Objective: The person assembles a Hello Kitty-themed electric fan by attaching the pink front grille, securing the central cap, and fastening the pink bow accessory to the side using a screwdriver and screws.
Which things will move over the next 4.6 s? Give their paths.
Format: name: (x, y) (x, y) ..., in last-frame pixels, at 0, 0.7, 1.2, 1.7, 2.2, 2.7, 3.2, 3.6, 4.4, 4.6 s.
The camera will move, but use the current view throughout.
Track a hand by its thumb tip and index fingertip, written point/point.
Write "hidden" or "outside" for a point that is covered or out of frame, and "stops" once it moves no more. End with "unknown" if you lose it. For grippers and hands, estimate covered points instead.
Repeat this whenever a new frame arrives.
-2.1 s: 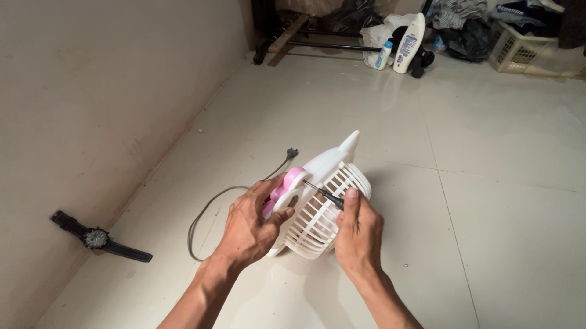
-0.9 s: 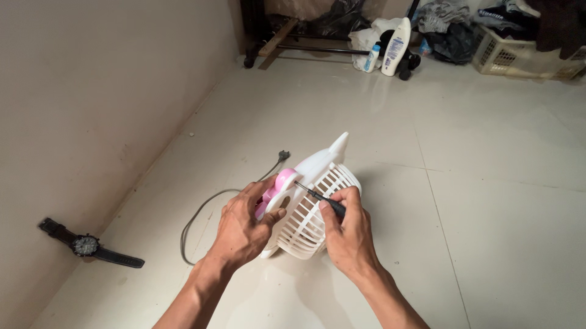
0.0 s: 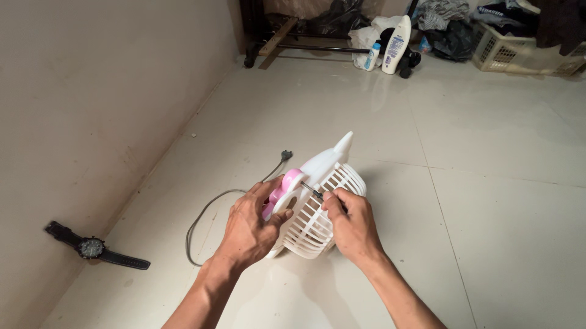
white fan body with rear grille and cord: (315, 210) (313, 209) (313, 209) (310, 208) (315, 210) (315, 210) (317, 209) (323, 207) (329, 210) (329, 210)
black screwdriver: (320, 196) (322, 198) (323, 199) (324, 200) (316, 194) (317, 193) (333, 201) (385, 211) (444, 277) (445, 285)
left hand: (290, 213)/(283, 179) (290, 212)/(283, 178) (290, 213)/(283, 179) (291, 212)/(284, 178) (290, 213)/(285, 179) (290, 213)/(288, 180) (291, 215)/(287, 178) (297, 210)/(286, 171) (397, 277)/(398, 273) (405, 274)/(402, 262)
right hand: (325, 194)/(326, 210) (319, 202)/(327, 200) (319, 202)/(325, 200) (317, 201)/(325, 197) (318, 190)/(322, 207) (317, 195)/(318, 204) (327, 199)/(326, 201) (375, 211)/(373, 205) (443, 280)/(441, 283) (445, 289)/(444, 290)

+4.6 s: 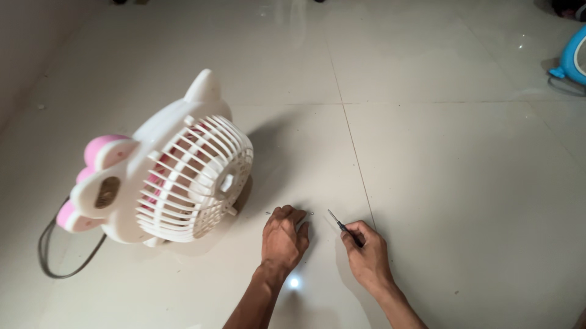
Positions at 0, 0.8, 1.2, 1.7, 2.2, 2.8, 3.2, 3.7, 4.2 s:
black screwdriver: (344, 228) (349, 229) (294, 213) (158, 261) (119, 288) (121, 291) (137, 276) (127, 255) (123, 246)
small metal screw: hidden hidden (248, 212) (82, 243) (58, 271) (70, 274) (105, 252) (99, 228) (92, 222)
left hand: (303, 227)/(301, 215) (304, 216)/(305, 218) (250, 213)/(251, 213) (58, 246)/(61, 241) (40, 276)/(40, 256) (47, 272)/(54, 252) (90, 255)/(68, 259) (84, 244)/(59, 252) (77, 250)/(59, 249)
right hand: (344, 233)/(344, 234) (348, 234)/(347, 236) (296, 225)/(294, 223) (154, 271)/(158, 259) (115, 296)/(122, 294) (115, 299)/(121, 295) (134, 282)/(138, 283) (126, 260)/(129, 268) (121, 250)/(126, 257)

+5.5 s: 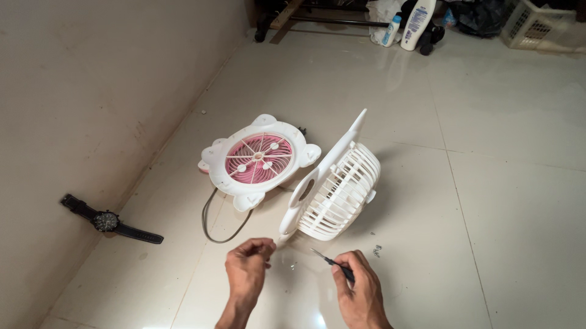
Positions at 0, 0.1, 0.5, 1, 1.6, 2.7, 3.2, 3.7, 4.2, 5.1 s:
white fan body with rear grille and cord: (335, 188) (335, 188) (335, 188) (335, 188) (339, 181) (337, 181) (341, 179) (343, 181) (353, 184) (353, 183)
pink and white Hello Kitty front grille with bow: (258, 159) (258, 159) (258, 159) (258, 159) (265, 156) (252, 148) (271, 144) (286, 153) (322, 157) (325, 160)
left hand: (269, 245)/(274, 243) (272, 254)/(276, 253) (274, 265)/(274, 263) (226, 216)/(227, 216) (223, 177)/(211, 173) (229, 175)/(224, 156) (262, 185)/(247, 155) (287, 196)/(269, 165) (315, 223)/(306, 182) (311, 232)/(313, 183)
right hand: (336, 267)/(338, 264) (343, 271)/(345, 268) (341, 277)/(342, 268) (364, 229)/(371, 216) (338, 166)/(364, 136) (346, 165)/(357, 134) (356, 162)/(357, 130) (359, 165)/(361, 134) (358, 168)/(358, 136) (361, 164)/(364, 141)

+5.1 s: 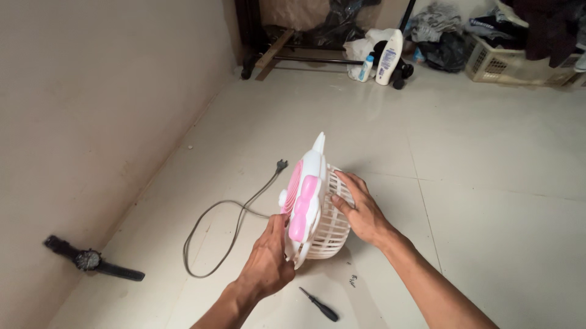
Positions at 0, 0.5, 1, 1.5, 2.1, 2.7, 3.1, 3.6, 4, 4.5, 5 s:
white fan body with rear grille and cord: (330, 216) (327, 222) (326, 224) (329, 221) (329, 221) (330, 220) (337, 220) (338, 221) (339, 221) (337, 219) (344, 219)
pink and white Hello Kitty front grille with bow: (301, 194) (299, 196) (297, 200) (300, 197) (300, 196) (300, 196) (307, 195) (310, 191) (313, 193) (319, 186) (317, 189)
left hand: (287, 265)/(289, 217) (310, 262)/(290, 231) (306, 252)/(290, 243) (305, 253)/(290, 231) (301, 256)/(287, 229) (299, 262)/(286, 233) (309, 262)/(294, 231) (315, 254)/(297, 229) (319, 253)/(301, 225) (325, 227)/(305, 190) (326, 242)/(304, 198)
right hand: (335, 197)/(339, 175) (330, 203)/(331, 177) (328, 206)/(330, 178) (331, 204)/(334, 178) (331, 205)/(334, 180) (332, 204)/(336, 178) (340, 201)/(341, 177) (341, 202)/(344, 178) (343, 203)/(347, 179) (340, 207)/(351, 180) (353, 195)/(358, 180)

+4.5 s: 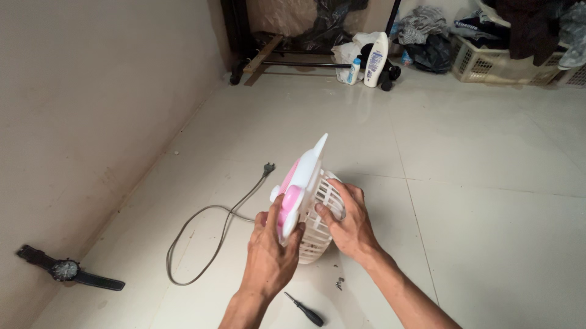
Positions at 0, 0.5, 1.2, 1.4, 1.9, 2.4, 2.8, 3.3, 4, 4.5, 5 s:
white fan body with rear grille and cord: (318, 219) (323, 220) (347, 228) (352, 238) (358, 239) (359, 242) (359, 244) (358, 245) (358, 242) (355, 245) (349, 241)
pink and white Hello Kitty front grille with bow: (295, 187) (294, 190) (340, 212) (353, 227) (358, 230) (360, 233) (358, 234) (358, 235) (358, 232) (355, 236) (349, 232)
left hand: (302, 228)/(282, 192) (305, 244)/(281, 200) (395, 289)/(378, 236) (360, 273)/(340, 235) (312, 288)/(294, 251) (317, 292)/(294, 259) (316, 303)/(293, 251) (315, 304)/(293, 265) (320, 300)/(294, 263) (305, 276)/(290, 271) (295, 272)/(288, 272)
right hand: (320, 207)/(330, 181) (332, 195)/(337, 180) (391, 205)/(383, 196) (408, 222)/(396, 215) (410, 225)/(397, 225) (407, 225)/(399, 223) (405, 225)/(398, 224) (405, 225)/(400, 222) (402, 225)/(409, 219) (403, 228)/(402, 240) (400, 233)/(393, 238)

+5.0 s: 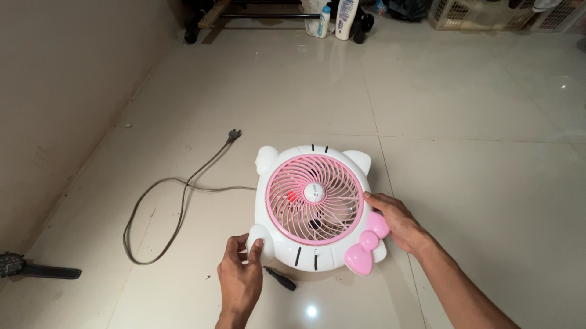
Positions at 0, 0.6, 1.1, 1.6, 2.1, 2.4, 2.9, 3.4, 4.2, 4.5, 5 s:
white fan body with rear grille and cord: (315, 207) (315, 201) (292, 195) (266, 197) (236, 201) (233, 199) (229, 201) (236, 194) (241, 195) (238, 194) (238, 178)
pink and white Hello Kitty front grille with bow: (314, 197) (315, 191) (286, 183) (235, 164) (210, 166) (210, 164) (206, 166) (206, 167) (207, 170) (204, 168) (203, 165)
small metal screw: hidden hidden hidden hidden hidden hidden hidden hidden (317, 252) (302, 218) (199, 202)
left hand: (258, 243)/(252, 243) (323, 262)/(330, 223) (307, 248)/(303, 207) (236, 227)/(221, 193) (220, 223)/(201, 201) (218, 222)/(202, 202) (200, 212)/(182, 187) (198, 214)/(183, 190) (198, 215)/(182, 193) (196, 213)/(177, 188) (196, 211)/(176, 190)
right hand: (366, 195)/(361, 200) (367, 191)/(362, 197) (339, 170)/(351, 182) (283, 167)/(277, 150) (235, 189)/(237, 148) (227, 189)/(222, 145) (227, 187)/(223, 145) (287, 169)/(292, 156) (320, 256)/(319, 256) (305, 221)/(306, 221) (200, 205)/(204, 201)

